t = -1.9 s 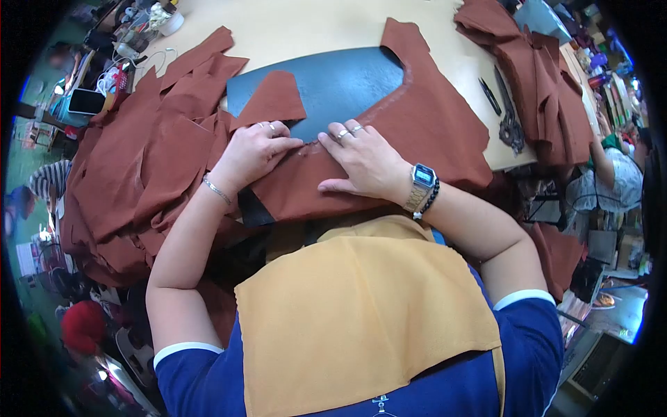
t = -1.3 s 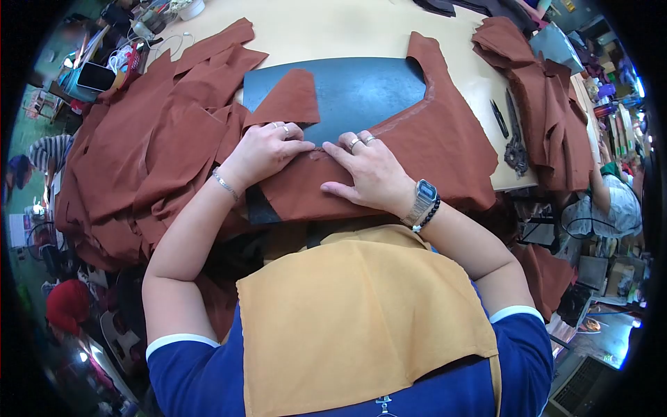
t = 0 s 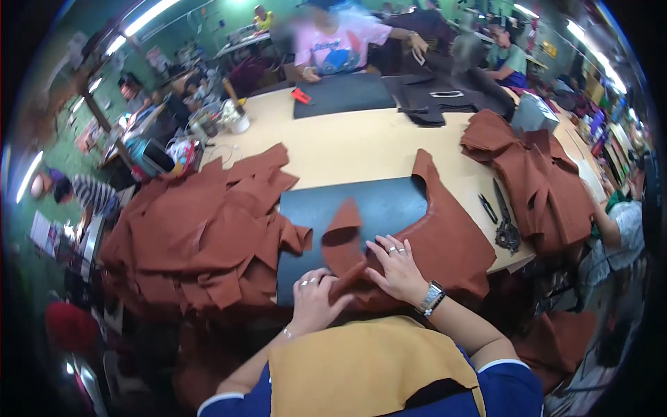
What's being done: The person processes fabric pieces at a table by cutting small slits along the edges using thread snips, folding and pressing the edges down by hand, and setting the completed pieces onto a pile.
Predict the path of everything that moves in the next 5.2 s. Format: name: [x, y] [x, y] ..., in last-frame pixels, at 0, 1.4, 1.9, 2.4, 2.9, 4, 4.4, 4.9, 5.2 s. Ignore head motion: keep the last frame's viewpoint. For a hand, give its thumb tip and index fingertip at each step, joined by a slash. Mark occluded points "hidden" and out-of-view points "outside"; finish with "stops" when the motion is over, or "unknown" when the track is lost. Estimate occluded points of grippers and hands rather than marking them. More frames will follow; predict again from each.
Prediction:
rust-brown fabric panel: [438, 250] [200, 355] stops
rust-brown fabric panel: hidden [218, 241] [205, 230] [213, 221] [218, 231] [357, 248] [351, 251] [369, 252] [387, 187]
left hand: [348, 295]/[332, 280] [186, 334]/[179, 336] [236, 230]/[227, 223] [261, 186]/[262, 184] [212, 213]/[206, 212] [337, 274]/[331, 253] [300, 251]/[284, 242] [296, 274]/[291, 260] [282, 181]/[296, 181]
right hand: [368, 271]/[374, 243] [395, 233]/[395, 223] [396, 230]/[396, 222] [397, 229]/[397, 223] [397, 229]/[397, 224] [414, 216]/[423, 200] [409, 217]/[417, 205] [468, 210]/[474, 206] [449, 130]/[456, 122]

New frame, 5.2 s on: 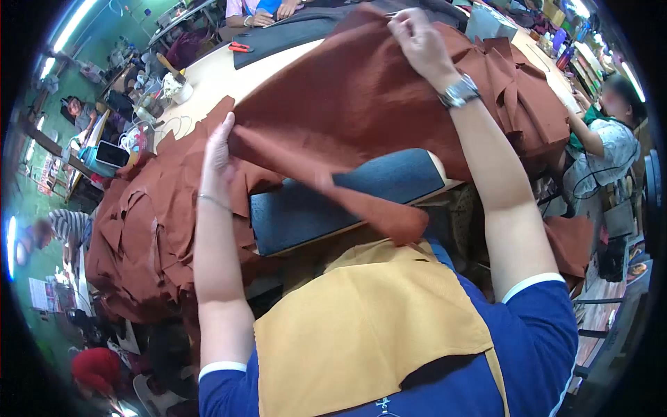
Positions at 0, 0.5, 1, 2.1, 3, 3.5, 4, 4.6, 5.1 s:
rust-brown fabric panel: [344, 104] [368, 105] [377, 103] [333, 111] [330, 113] [336, 111] [334, 108] [313, 112] [315, 111]
black thread snips: [451, 111] [447, 111] hidden hidden [336, 152] [333, 153] [335, 152] [327, 120] [389, 140]
left hand: [231, 120]/[246, 118] [323, 115]/[319, 122] [335, 136]/[339, 142] [295, 140]/[298, 141] [296, 145]/[294, 141] [295, 146]/[294, 138] [297, 147]/[294, 137] [281, 175]/[270, 153] [333, 134]/[329, 131]
right hand: [397, 26]/[402, 19] [455, 116]/[452, 112] [372, 142]/[381, 128] [339, 125]/[335, 134] [333, 140]/[323, 155] [331, 140]/[322, 154] [331, 141]/[325, 156] [325, 126]/[328, 114] [381, 121]/[372, 133]

